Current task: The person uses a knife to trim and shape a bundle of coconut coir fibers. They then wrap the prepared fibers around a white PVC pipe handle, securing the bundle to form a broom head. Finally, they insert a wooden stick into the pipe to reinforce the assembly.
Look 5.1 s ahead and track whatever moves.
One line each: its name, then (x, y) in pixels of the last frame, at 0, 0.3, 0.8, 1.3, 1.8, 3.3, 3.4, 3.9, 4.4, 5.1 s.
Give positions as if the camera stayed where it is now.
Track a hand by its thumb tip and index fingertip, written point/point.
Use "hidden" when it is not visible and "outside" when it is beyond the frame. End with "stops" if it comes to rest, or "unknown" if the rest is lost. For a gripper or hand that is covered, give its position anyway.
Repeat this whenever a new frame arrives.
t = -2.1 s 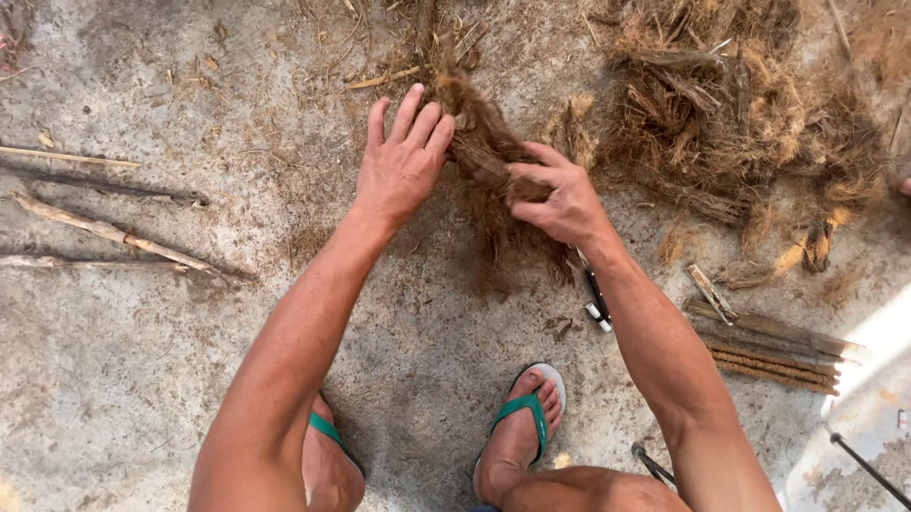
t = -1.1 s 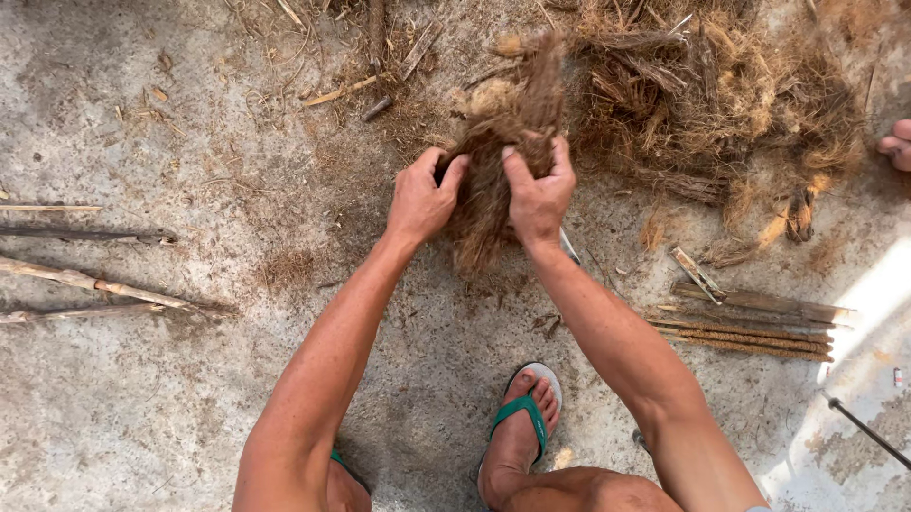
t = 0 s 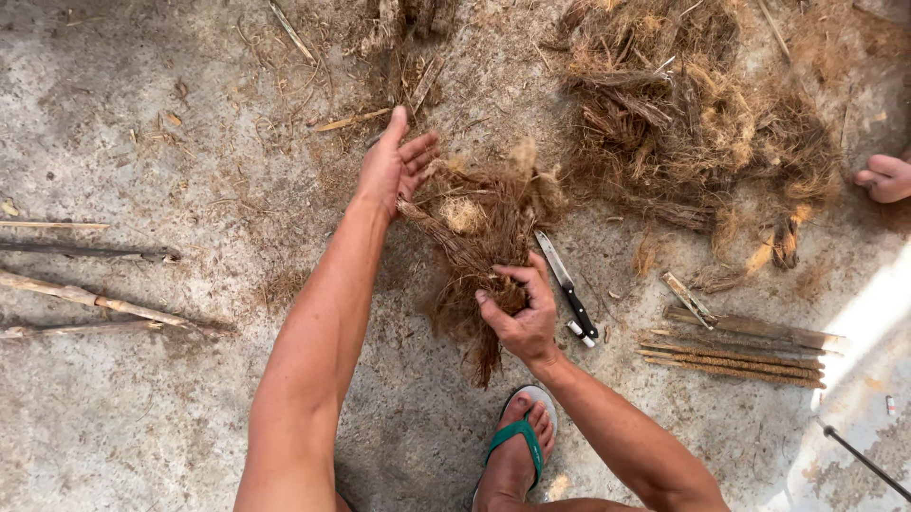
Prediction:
loose bundle of brown coir fibers: (481, 235) (490, 228) (447, 171) (485, 200) stops
white PVC pipe with coir-wrapped end: (399, 28) (399, 28) (399, 28) (399, 28) outside (594, 354) (433, 185) (375, 434) (434, 439) (295, 424)
left hand: (402, 115)/(405, 124) (389, 122)/(402, 124) (360, 154)/(353, 144) (363, 166)/(334, 143) (367, 164)/(338, 141) (505, 100)/(501, 77) (436, 89)/(445, 85) (371, 192)/(382, 161) (432, 258)/(375, 184) (69, 268)/(148, 326)
right hand: (483, 296)/(498, 270) (511, 253)/(532, 231) (462, 166)/(481, 135) (455, 38)/(456, 30) (380, 33)/(386, 28) (463, 235)/(475, 220) (468, 226)/(473, 224) (462, 268)/(482, 198) (440, 238)/(439, 189) (308, 330)/(321, 265)

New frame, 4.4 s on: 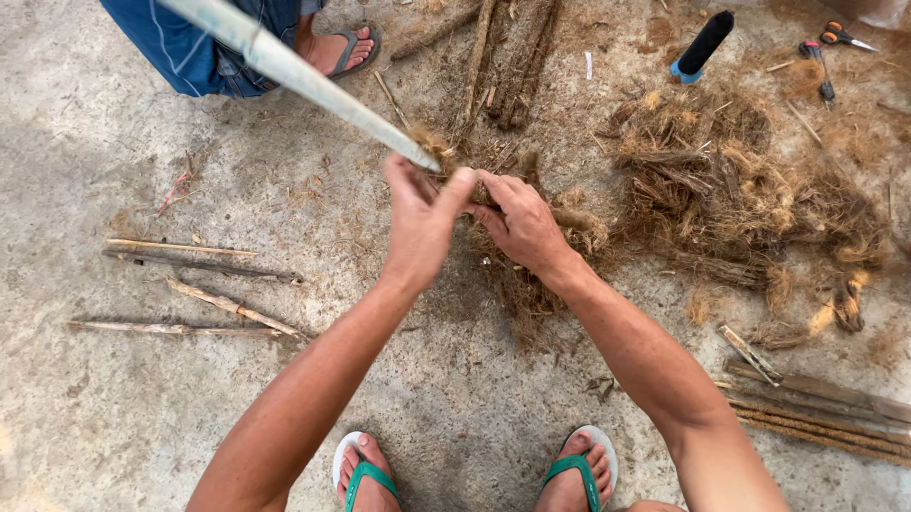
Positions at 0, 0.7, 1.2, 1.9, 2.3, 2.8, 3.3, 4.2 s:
white PVC pipe with coir-wrapped end: (434, 164) (364, 225) (377, 311) (395, 312) (384, 334) (392, 314) (412, 305) (474, 430)
left hand: (456, 166)/(426, 138) (258, 159)/(283, 206) (216, 314)/(253, 358) (205, 337)/(241, 393) (181, 353)/(212, 410) (214, 328)/(245, 381) (304, 311)/(323, 321) (424, 457)/(407, 440)
right hand: (473, 210)/(473, 174) (372, 252)/(387, 216) (395, 314)/(378, 277) (407, 319)/(420, 294) (480, 277)/(506, 283) (478, 249)/(505, 259) (419, 312)/(406, 281) (462, 429)/(469, 396)

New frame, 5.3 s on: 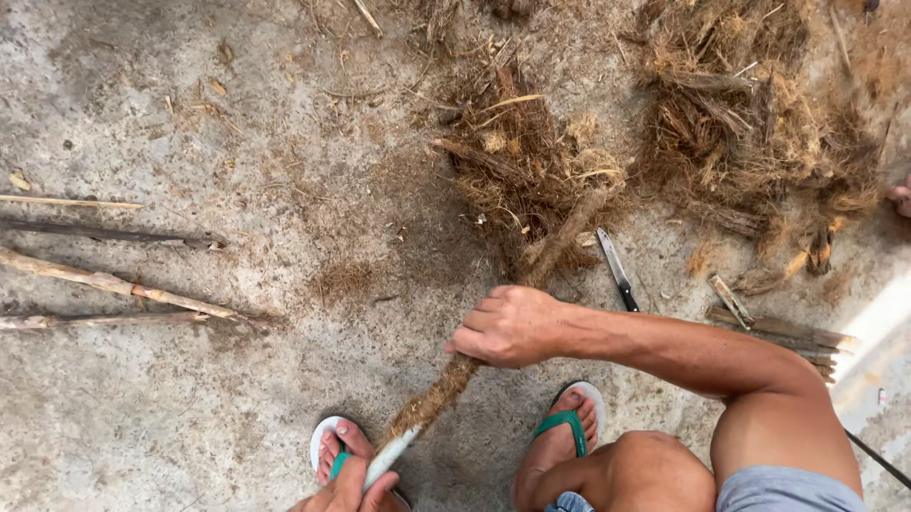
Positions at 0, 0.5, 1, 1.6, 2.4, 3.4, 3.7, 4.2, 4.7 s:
white PVC pipe with coir-wrapped end: (417, 420) (442, 361) (504, 263) (502, 266) (519, 257) (504, 234) (527, 249) (534, 245) (537, 240)
left hand: (389, 477)/(358, 441) (421, 407)/(401, 404) (502, 328)/(489, 361) (494, 330)/(495, 355) (515, 263)/(532, 293) (503, 262)/(506, 284) (525, 285)/(516, 294) (545, 252)/(550, 280) (547, 252)/(550, 284)
right hand: (457, 362)/(478, 344) (585, 176)/(556, 169) (576, 61)/(558, 85) (576, 41)/(548, 66) (509, 222)/(507, 237) (490, 191)/(489, 201) (533, 119)/(524, 137) (554, 94)/(545, 123) (549, 96)/(540, 122)

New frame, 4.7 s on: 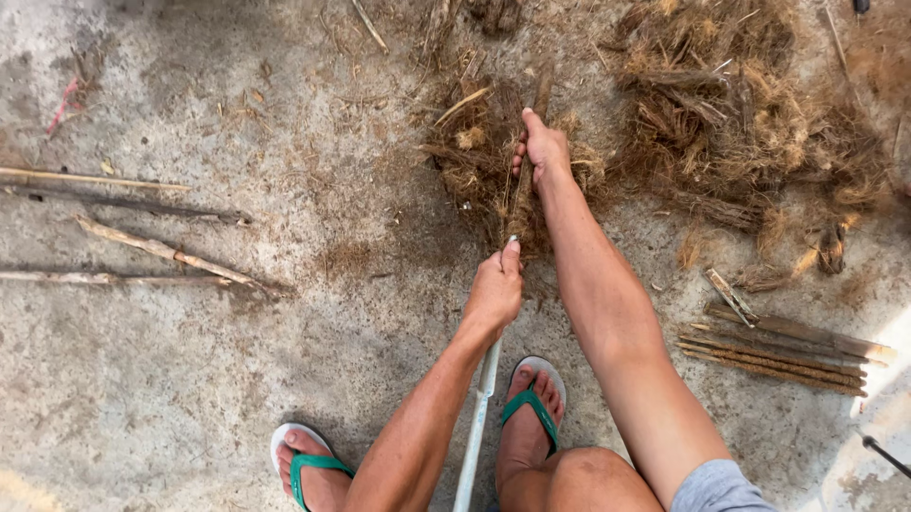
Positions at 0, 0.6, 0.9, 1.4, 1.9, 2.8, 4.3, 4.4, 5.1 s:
white PVC pipe with coir-wrapped end: (512, 239) (518, 282) (520, 279) (522, 273) (520, 250) (518, 233) (513, 298) (508, 295) (502, 255)
left hand: (512, 244)/(520, 277) (515, 294)/(509, 312) (517, 291)/(512, 313) (514, 286)/(515, 310) (507, 258)/(521, 282) (509, 238)/(523, 256) (505, 297)/(507, 326) (502, 297)/(503, 321) (494, 253)/(502, 276)
right hand: (525, 113)/(519, 137) (562, 76)/(550, 104) (561, 70)/(550, 95) (572, 49)/(550, 79) (546, 158)/(529, 171) (521, 207)/(507, 194) (609, 84)/(581, 92) (612, 81)/(584, 85) (523, 201)/(508, 195)

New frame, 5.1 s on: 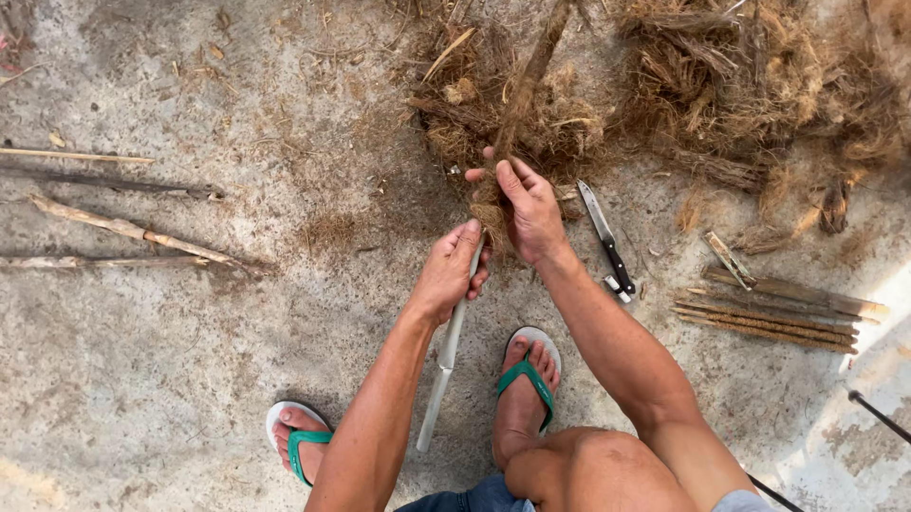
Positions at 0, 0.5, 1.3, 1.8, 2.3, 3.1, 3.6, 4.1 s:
white PVC pipe with coir-wrapped end: (484, 225) (492, 231) (497, 229) (489, 228) (510, 230) (501, 215) (561, 133) (561, 122)
left hand: (475, 223)/(485, 246) (484, 232)/(493, 255) (488, 236)/(493, 261) (473, 224)/(483, 259) (500, 225)/(499, 271) (488, 218)/(503, 229) (485, 226)/(510, 209) (472, 244)/(494, 239)
right hand: (506, 166)/(489, 159) (513, 167)/(498, 163) (516, 161)/(505, 153) (514, 164)/(501, 150) (541, 91)/(532, 87) (589, 65)/(566, 59) unknown

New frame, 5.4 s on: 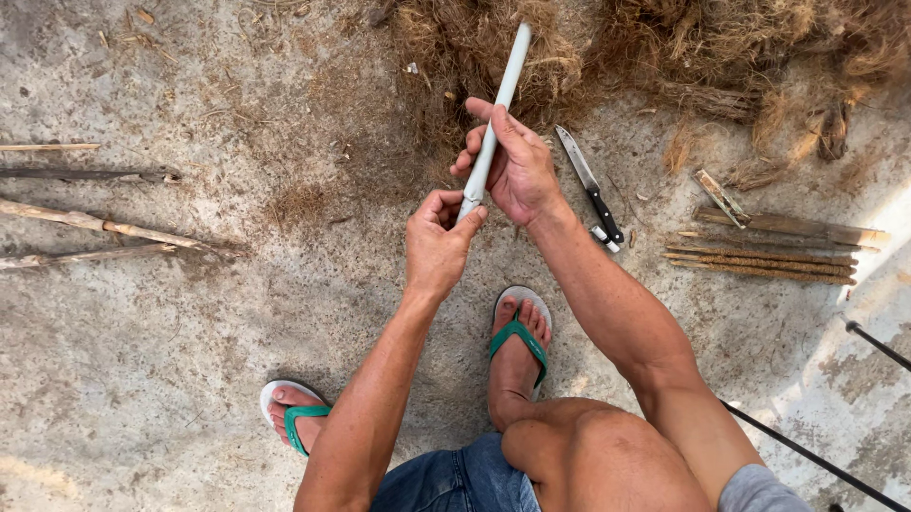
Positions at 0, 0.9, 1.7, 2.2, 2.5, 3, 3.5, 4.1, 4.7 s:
white PVC pipe with coir-wrapped end: (521, 40) (512, 14) (519, 6) (521, 11) (523, 12) (497, 12) (509, 4) outside (499, 4)
left hand: (482, 209)/(473, 200) (471, 182)/(512, 189) (482, 189)/(483, 196) (483, 189)/(483, 190) (486, 190)/(483, 186) (456, 176)/(477, 187) (487, 185)/(478, 154) (495, 178)/(485, 149) (477, 176)/(473, 164)
right hand: (506, 109)/(472, 103) (520, 77)/(476, 76) (492, 111)/(472, 92) (498, 109)/(474, 91) (500, 110)/(474, 91) (473, 137)/(464, 103) (496, 115)/(469, 97) (512, 98)/(482, 88) (483, 116)/(462, 106)

